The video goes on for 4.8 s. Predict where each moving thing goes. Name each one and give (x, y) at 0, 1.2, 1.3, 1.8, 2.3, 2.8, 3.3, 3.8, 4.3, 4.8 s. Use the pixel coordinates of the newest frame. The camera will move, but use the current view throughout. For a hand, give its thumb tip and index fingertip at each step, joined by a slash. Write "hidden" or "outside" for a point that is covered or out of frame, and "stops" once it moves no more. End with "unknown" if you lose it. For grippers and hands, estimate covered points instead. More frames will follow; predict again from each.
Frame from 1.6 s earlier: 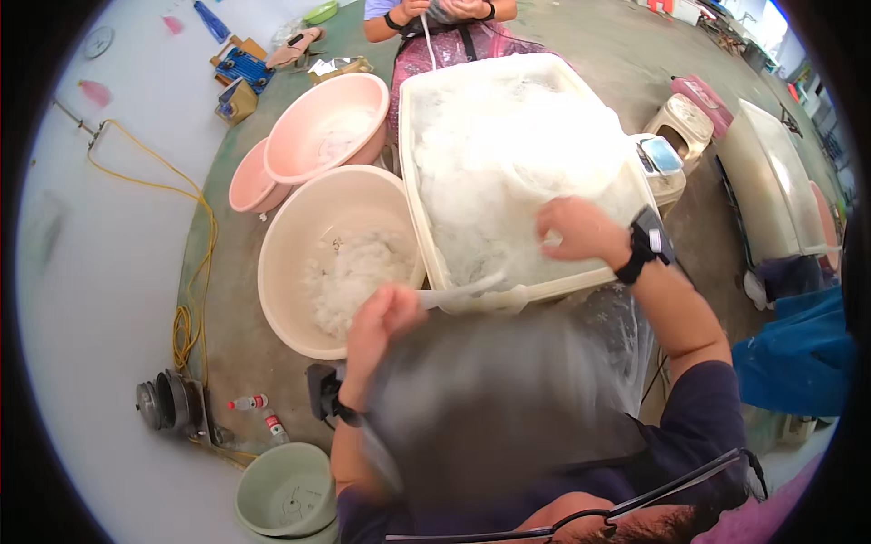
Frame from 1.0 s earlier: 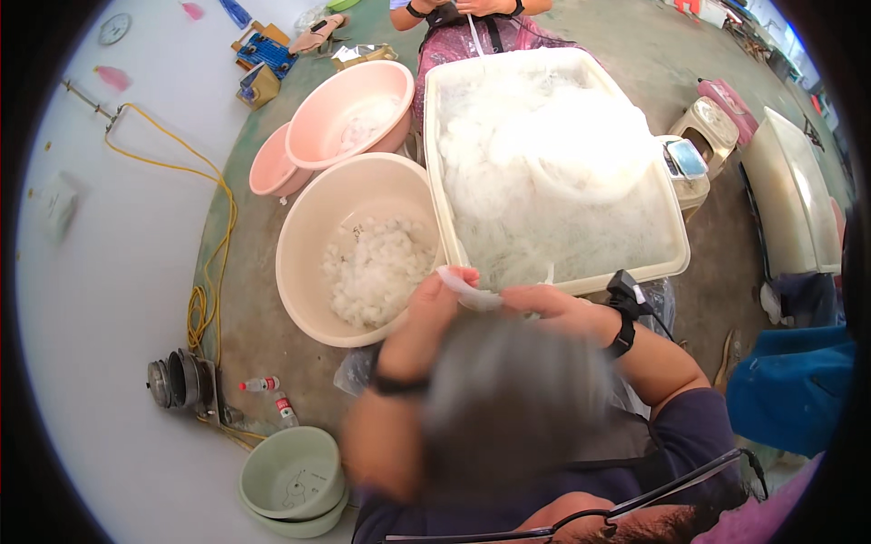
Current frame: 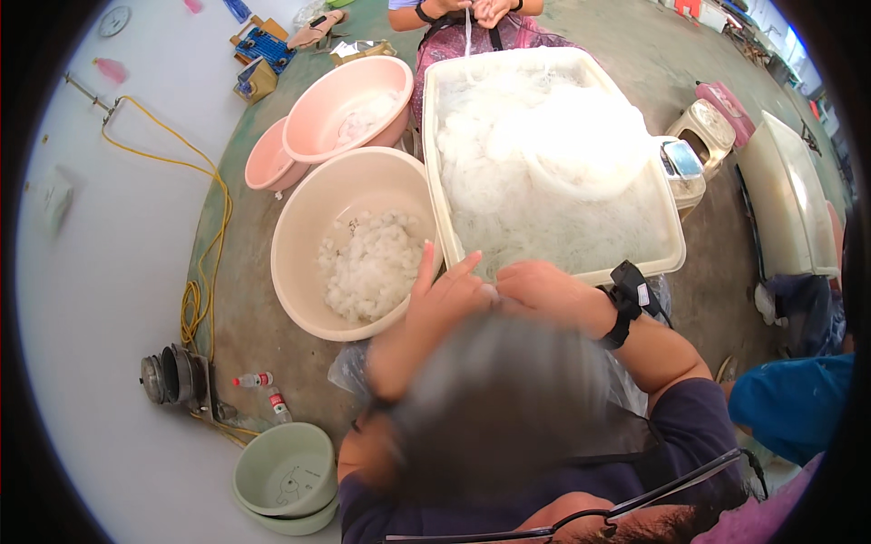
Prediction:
long white noodle strand bundle: (490, 291) (477, 291) (500, 286) (486, 279) (480, 281) (462, 287) (494, 287) (506, 286) (507, 288) (435, 292)
left hand: (478, 298)/(478, 297) (408, 263)/(404, 240) (441, 267)/(428, 230) (494, 277)/(502, 262) (469, 261)/(480, 256) (479, 289)/(493, 270) (482, 289)/(486, 288) (462, 270)/(475, 265) (449, 257)/(467, 256) (509, 302)/(519, 276)
right hand: (504, 308)/(515, 306) (489, 289)/(491, 319) (510, 292)/(515, 340) (541, 300)/(518, 313) (511, 325)/(507, 318) (497, 314)/(486, 314) (503, 302)/(516, 300) (516, 290)/(512, 280) (495, 323)/(489, 331) (587, 261)/(547, 315)

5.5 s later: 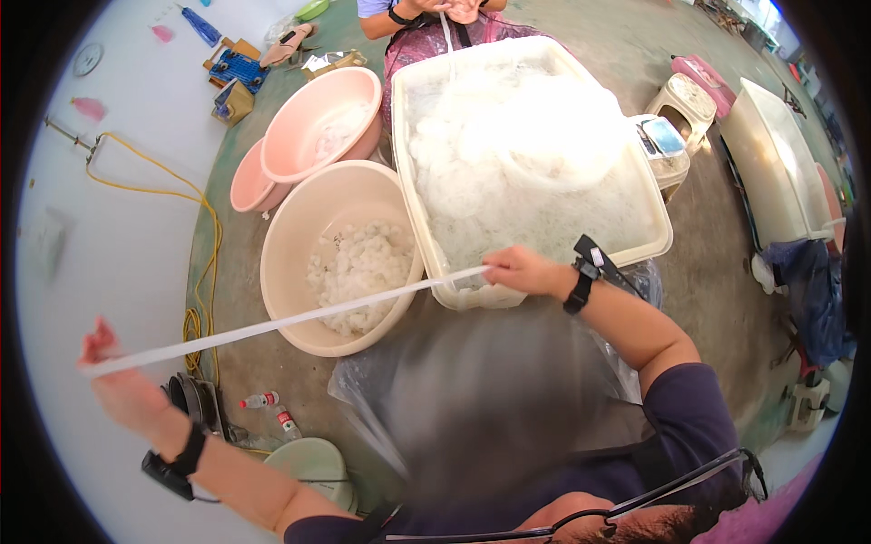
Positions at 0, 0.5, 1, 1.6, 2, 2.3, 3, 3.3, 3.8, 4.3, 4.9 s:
long white noodle strand bundle: (293, 320) (402, 224) (446, 297) (443, 312) (440, 310) (454, 300) (457, 296) (467, 298) (464, 300) (493, 275) (462, 305)
small white noodle knot: hidden hidden hidden hidden hidden hidden hidden hidden (431, 288) (390, 275) hidden
left hand: (84, 362)/(92, 329) (197, 330)/(202, 312) (447, 321)/(446, 314) (443, 339)/(442, 333) (392, 304)/(435, 296) (439, 306)/(451, 316) (458, 323)/(462, 311) (460, 312)/(461, 306) (426, 286)/(436, 280) (386, 280)/(387, 267) (456, 322)/(455, 316)
right hand: (486, 276)/(491, 280) outside (545, 245)/(545, 236) (554, 345)/(547, 334) (466, 317)/(471, 314) (493, 317)/(491, 334) (475, 322)/(479, 325) (478, 315)/(493, 313) (479, 319)/(480, 319) (470, 260)/(472, 269) (479, 356)/(465, 323)

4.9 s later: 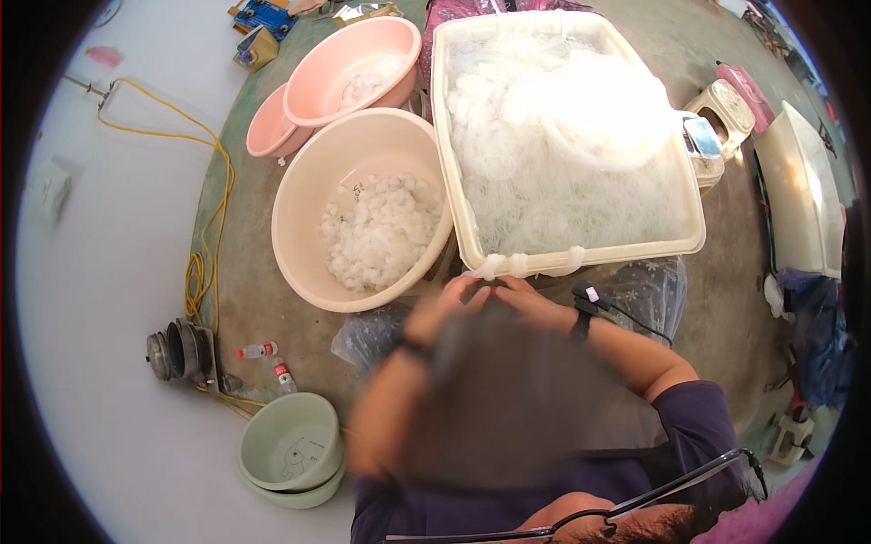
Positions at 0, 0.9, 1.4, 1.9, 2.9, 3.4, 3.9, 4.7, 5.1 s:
long white noodle strand bundle: (485, 272) (456, 266) (329, 314) (467, 214) (491, 260) (498, 261) (505, 260) (501, 266) (523, 267)
left hand: (477, 289)/(475, 283) (439, 272)/(436, 249) (82, 432)/(70, 407) (236, 338)/(233, 301) (481, 244)/(502, 245) (492, 286)/(494, 272) (496, 263)/(502, 255) (446, 234)/(445, 215) (535, 288)/(547, 267)
right hand: (496, 328)/(486, 292) (478, 300)/(474, 281) (530, 248)/(529, 200) outside (513, 277)/(512, 266) (512, 284)/(515, 287) (530, 294)/(525, 286) (514, 259)/(518, 281) (613, 225)/(593, 262)

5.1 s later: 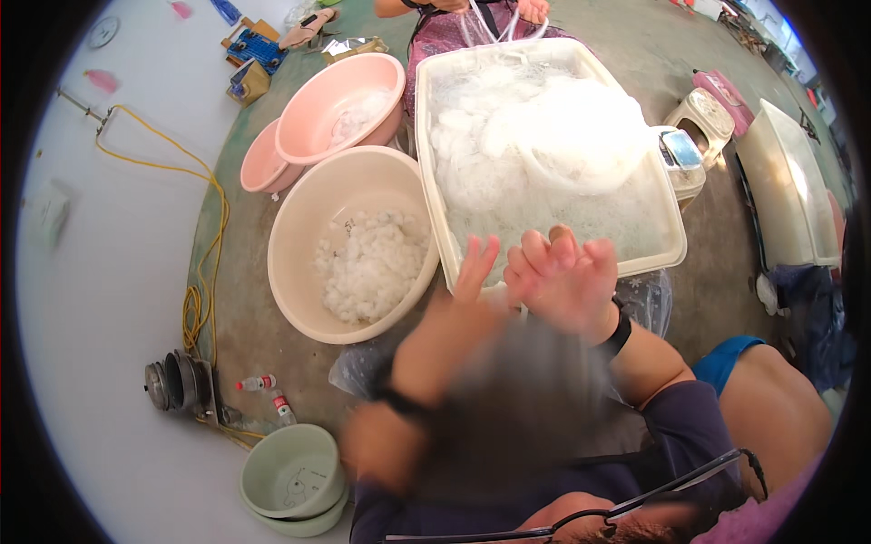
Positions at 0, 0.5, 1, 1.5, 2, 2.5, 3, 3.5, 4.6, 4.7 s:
long white noodle strand bundle: (501, 294) (463, 291) (494, 299) (489, 297) (513, 271) (470, 300) (473, 304) (450, 266) (493, 284) (498, 286)
small white noodle knot: hidden hidden hidden (458, 277) (403, 265) hidden hidden hidden hidden hidden
left hand: (515, 313)/(525, 292) (480, 296)/(496, 284) (491, 312)/(490, 308) (454, 276)/(468, 272) (416, 272)/(416, 260) (461, 314)/(464, 314) (468, 325)/(473, 317) (433, 255)/(436, 269) (443, 279)/(487, 278) (466, 291)/(490, 302)
right hand: (582, 249)/(565, 284) (495, 317)/(487, 308) (507, 310)/(519, 310) (501, 318)/(500, 317) (492, 259)/(493, 266) (491, 349)/(483, 327) (502, 353)/(488, 347) (466, 287)/(451, 268) (507, 312)/(515, 316) (511, 303)/(520, 313)

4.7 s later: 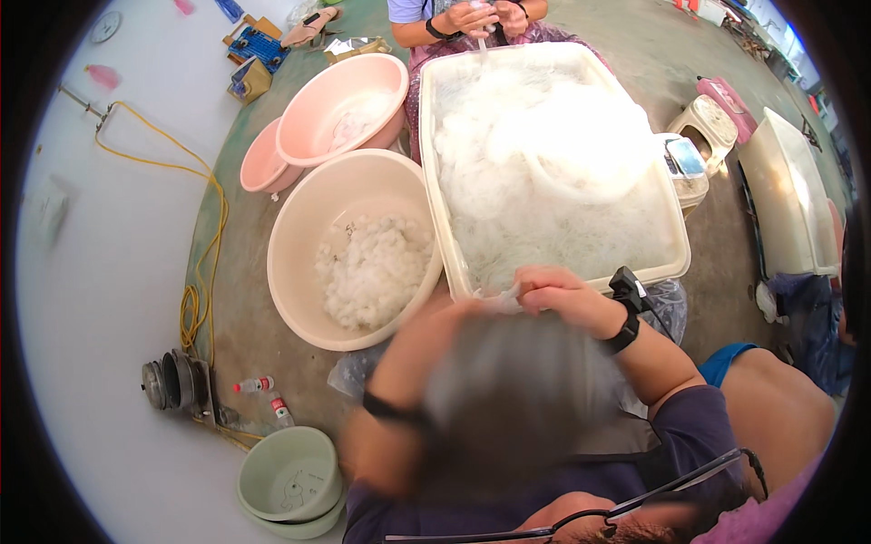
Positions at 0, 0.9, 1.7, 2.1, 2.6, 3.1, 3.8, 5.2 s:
long white noodle strand bundle: (504, 299) (489, 300) (500, 296) (497, 277) (492, 250) (468, 307) (469, 310) (462, 307)
left hand: (472, 304)/(495, 314) (487, 314)/(491, 309) (433, 281)/(440, 274) (507, 317)/(519, 297) (470, 303)/(470, 298) (472, 330)/(472, 328) (455, 316)/(464, 318) (431, 300)/(436, 291)
right hand: (516, 316)/(525, 326) (503, 319)/(512, 317) (497, 317)/(496, 327) (529, 292)/(524, 325) (528, 268)/(522, 265) (489, 367)/(479, 352) (500, 325)/(493, 340) (498, 317)/(494, 318)

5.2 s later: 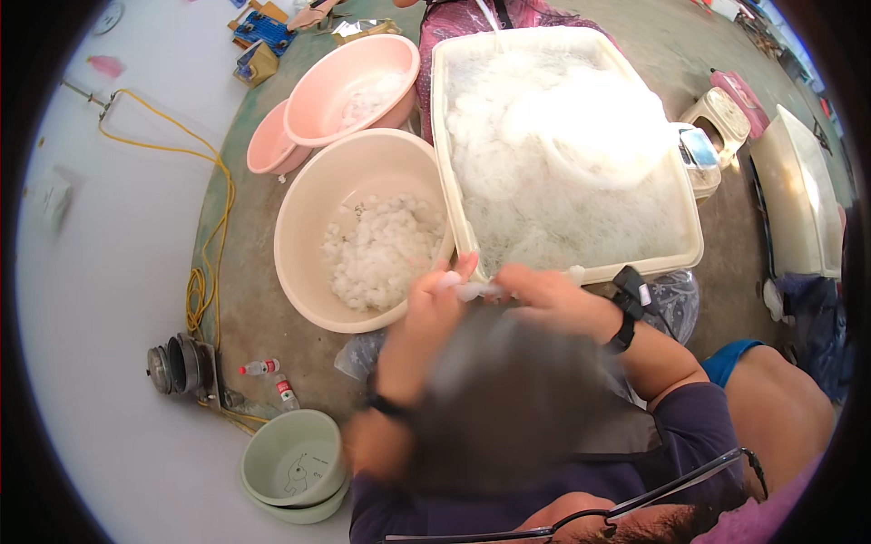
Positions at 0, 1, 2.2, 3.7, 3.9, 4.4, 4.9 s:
long white noodle strand bundle: (476, 290) (487, 290) (431, 163) (464, 201) (510, 199) (503, 253) (496, 262)
left hand: (445, 281)/(450, 273) (482, 309)/(479, 304) (214, 367)/(217, 367) (137, 386)/(144, 392) (218, 334)/(230, 341) (452, 241)/(510, 248) (489, 253)/(504, 251)
right hand: (512, 301)/(508, 301) (500, 341)/(486, 317) (614, 36)/outside (692, 22)/(674, 21) outside (537, 294)/(537, 298) (518, 287)/(517, 278)

